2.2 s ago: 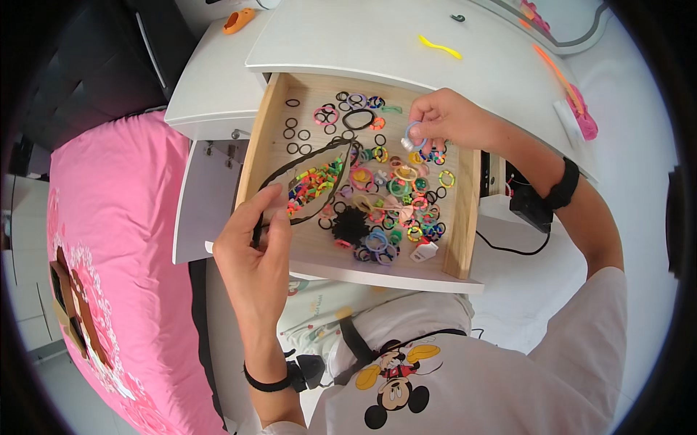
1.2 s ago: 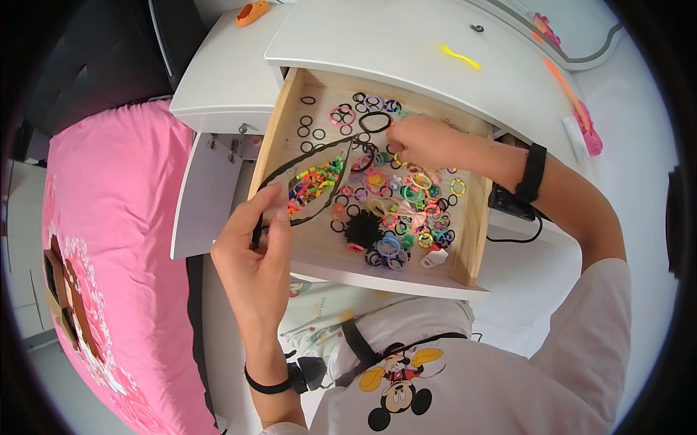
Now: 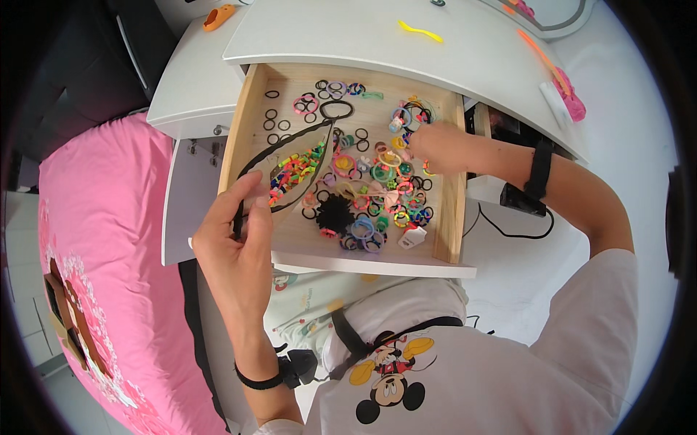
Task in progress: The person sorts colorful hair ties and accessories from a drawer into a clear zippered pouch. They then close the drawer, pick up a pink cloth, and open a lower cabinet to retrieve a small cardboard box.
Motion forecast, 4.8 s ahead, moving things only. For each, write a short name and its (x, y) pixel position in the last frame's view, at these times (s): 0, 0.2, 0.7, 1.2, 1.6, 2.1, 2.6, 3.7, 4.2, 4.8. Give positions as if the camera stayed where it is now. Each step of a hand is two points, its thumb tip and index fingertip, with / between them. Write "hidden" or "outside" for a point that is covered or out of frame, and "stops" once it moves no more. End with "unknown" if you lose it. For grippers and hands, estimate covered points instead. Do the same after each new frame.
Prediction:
clear zippered pouch with black trim: (288, 172) (292, 174) (335, 181) (316, 169) (287, 174) (286, 175) (286, 173) (282, 177) stops
yellow-green striped hair tie: (428, 167) (428, 143) (388, 148) (331, 158) (301, 165) (299, 166) (301, 164) (293, 166) stops
pale pink bow hair tie: (384, 197) (384, 197) (384, 197) (384, 197) (377, 188) (381, 143) (383, 125) stops
neon pink striped hair ties: hidden hidden hidden hidden hidden hidden hidden hidden (364, 191) (391, 177)
left hand: (258, 200)/(256, 179) (264, 201)/(261, 179) (328, 202)/(323, 162) (288, 199)/(280, 166) (263, 206)/(253, 179) (262, 206)/(255, 180) (262, 205)/(254, 180) (257, 207)/(253, 182) stops
right hand: (435, 160)/(423, 157) (438, 144)/(432, 136) (368, 171)/(355, 160) (398, 166)/(393, 151) (395, 195)/(401, 186) (399, 152)/(406, 148) (414, 188)/(410, 182) (393, 192)/(378, 191) (373, 191)/(371, 188) (392, 171)/(385, 165)

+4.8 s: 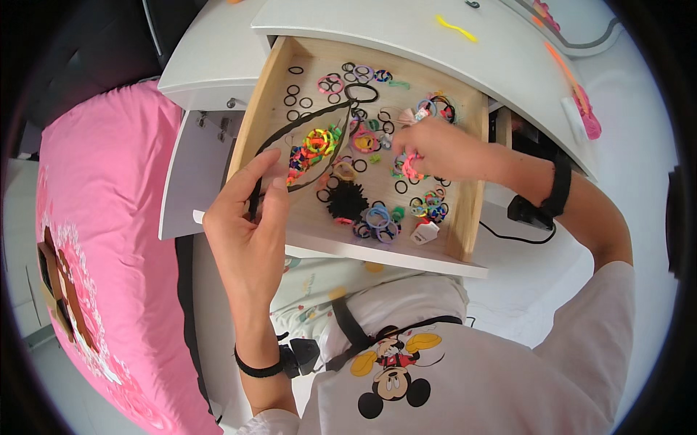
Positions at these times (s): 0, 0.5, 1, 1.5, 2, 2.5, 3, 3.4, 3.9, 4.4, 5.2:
clear zippered pouch with black trim: (305, 152) (309, 153) (307, 150) (314, 151) (324, 155) (358, 160) (318, 150) (312, 150) (307, 152) (302, 154) (361, 156)
yellow-green striped hair tie: (319, 141) (324, 142) (322, 141) (329, 142) (337, 146) (335, 143) (334, 140) (328, 140) (322, 140) (318, 142) hidden
neon pink striped hair ties: (412, 167) (436, 139) (425, 159) (415, 168) (422, 145) (380, 144) (314, 154) (308, 153) (303, 154) (298, 156) hidden
pink and green striped hair ties: hidden hidden hidden hidden hidden (360, 228) (360, 228) (360, 228) (338, 225) (333, 225) (388, 137)
left hand: (276, 181)/(274, 157) (280, 184)/(276, 157) (277, 181)/(275, 157) (284, 177)/(283, 152) (293, 184)/(288, 156) (342, 179)/(341, 150) (280, 183)/(282, 152) (280, 186)/(278, 158) (271, 187)/(272, 157) (268, 188)/(268, 161) (343, 174)/(343, 139)
right hand: (413, 162)/(407, 155) (446, 139)/(440, 133) (431, 161)/(428, 157) (426, 165)/(420, 161) (429, 150)/(433, 144) (387, 128)/(389, 125) (432, 224)/(418, 220) (422, 245)/(412, 240) (374, 233)/(358, 230) (363, 227)/(355, 221) (396, 141)/(398, 127)

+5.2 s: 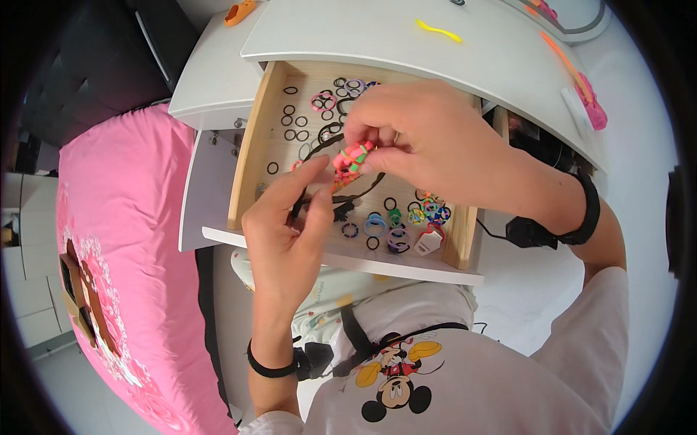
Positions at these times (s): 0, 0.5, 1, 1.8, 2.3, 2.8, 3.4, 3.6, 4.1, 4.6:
clear zippered pouch with black trim: (340, 174) (318, 153) (293, 166) (318, 173) (290, 166) (299, 173) (280, 171) (265, 169) (262, 167) (279, 165)
pink and green striped hair ties: (353, 157) (319, 153) hidden hidden hidden hidden hidden hidden hidden hidden
coral hair tie: (399, 149) (399, 149) (399, 149) (330, 141) hidden hidden hidden hidden hidden hidden
red hair tie on white card: (429, 240) (429, 240) (429, 240) (429, 240) (429, 240) (429, 241) (384, 190) stops
left hand: (324, 192)/(323, 159) (289, 186)/(287, 158) (265, 193)/(265, 167) (294, 198)/(291, 168) (264, 200)/(260, 169) (272, 204)/(267, 178) (253, 202)/(251, 176) (240, 203)/(237, 178) (234, 203)/(232, 178) (248, 200)/(247, 174)
right hand: (368, 158)/(368, 144) (398, 126)/(398, 124) (406, 140)/(408, 135) (340, 140)/(365, 129) (395, 140)/(391, 138) (460, 235)/(458, 230) (423, 161)/(406, 152) (421, 152)/(410, 145) (444, 155)/(445, 153) (428, 191)/(423, 183)

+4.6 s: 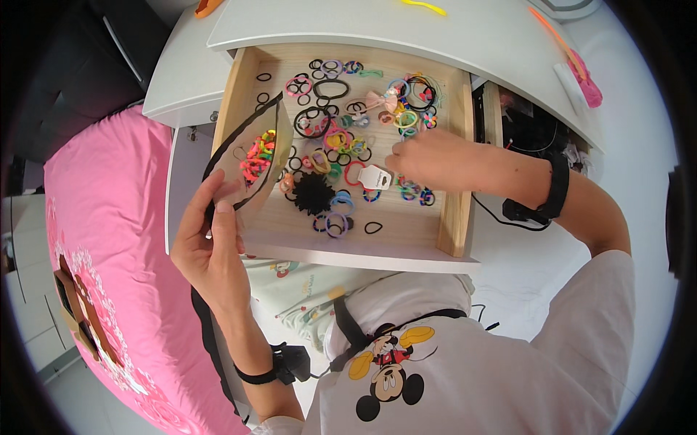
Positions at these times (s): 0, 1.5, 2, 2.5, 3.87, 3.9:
clear zippered pouch with black trim: (252, 160) (263, 160) (264, 160) (265, 159) (286, 156) (287, 155)
lavender hair tie: hidden (398, 144) (420, 122) hidden hidden hidden
right hand: (416, 174)/(410, 166) (404, 144)/(398, 152) (429, 120)/(416, 125) (406, 145)/(402, 143) (424, 176)/(413, 177) (425, 182)/(413, 183)

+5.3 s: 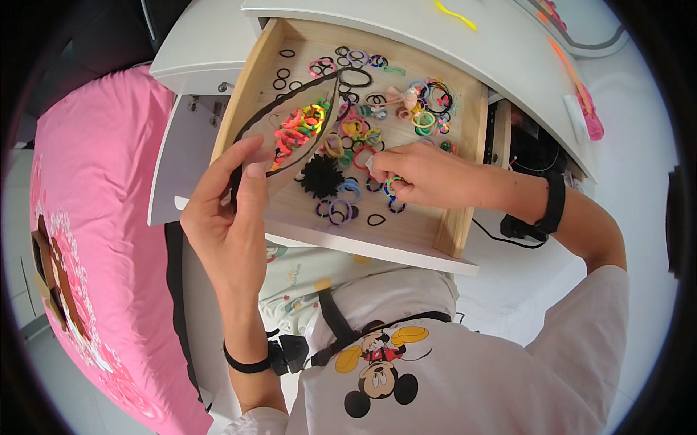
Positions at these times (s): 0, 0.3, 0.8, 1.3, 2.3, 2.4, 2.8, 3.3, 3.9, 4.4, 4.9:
clear zippered pouch with black trim: (291, 129) (287, 131) (302, 133) (312, 138) (285, 132) (286, 132) (290, 131) (286, 130) (285, 130) (280, 130) (278, 131)
blue and green striped hair ties: (393, 186) (401, 165) (417, 120) (307, 146) (282, 140) (283, 140) (288, 139) (285, 138) (284, 139) (279, 139) (275, 140)
multicolored striped hair ties: (396, 204) (396, 204) (396, 204) (396, 204) (396, 204) (396, 204) (385, 193) (387, 192) (390, 190) hidden hidden
left hand: (255, 163)/(257, 143) (250, 164)/(252, 143) (271, 165)/(270, 141) (279, 168)/(278, 146) (255, 158)/(255, 139) unknown
right hand: (400, 188)/(389, 180) (392, 189)/(376, 179) (427, 123)/(424, 118) (412, 135)/(399, 128) (421, 204)/(408, 196) (416, 200)/(401, 190) (411, 201)/(389, 189) (388, 199)/(375, 186) (401, 188)/(403, 182) (375, 155)/(393, 172) (371, 176)/(377, 175)

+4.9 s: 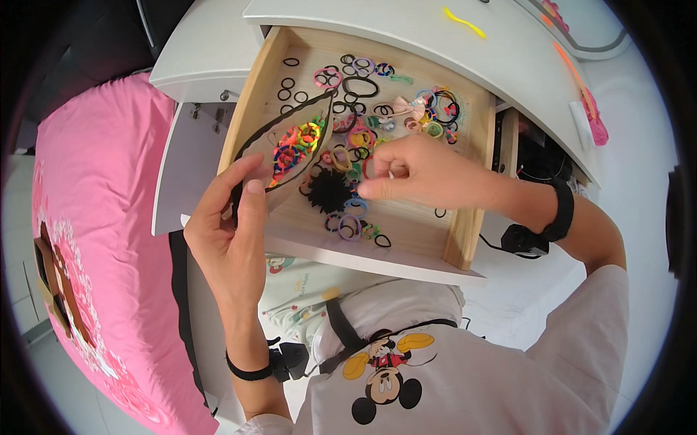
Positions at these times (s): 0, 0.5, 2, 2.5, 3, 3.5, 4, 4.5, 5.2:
clear zippered pouch with black trim: (288, 147) (289, 144) (273, 144) (340, 141) (329, 112) (246, 142) (242, 141) (226, 145) (198, 158)
multicolored striped hair ties: hidden hidden hidden (375, 124) (351, 110) hidden hidden hidden hidden
large black hair ties: hidden hidden (341, 116) (341, 116) (341, 116) (341, 116) (362, 87) (373, 70) (373, 70)
left hand: (254, 178)/(257, 159) (255, 178)/(257, 157) (232, 185)/(236, 163) (319, 158)/(320, 134) (301, 161)/(283, 131) (219, 180)/(212, 157) (213, 179)/(209, 158) (194, 188)/(191, 166) (168, 198)/(167, 175)
right hand: (381, 189)/(387, 188) (373, 183)/(361, 180) (353, 216)/(343, 210) (389, 128)/(379, 121) (397, 103)/(364, 102) (386, 140)/(370, 125) (377, 108)/(374, 99) (368, 118)/(366, 117) (372, 119)/(371, 114)

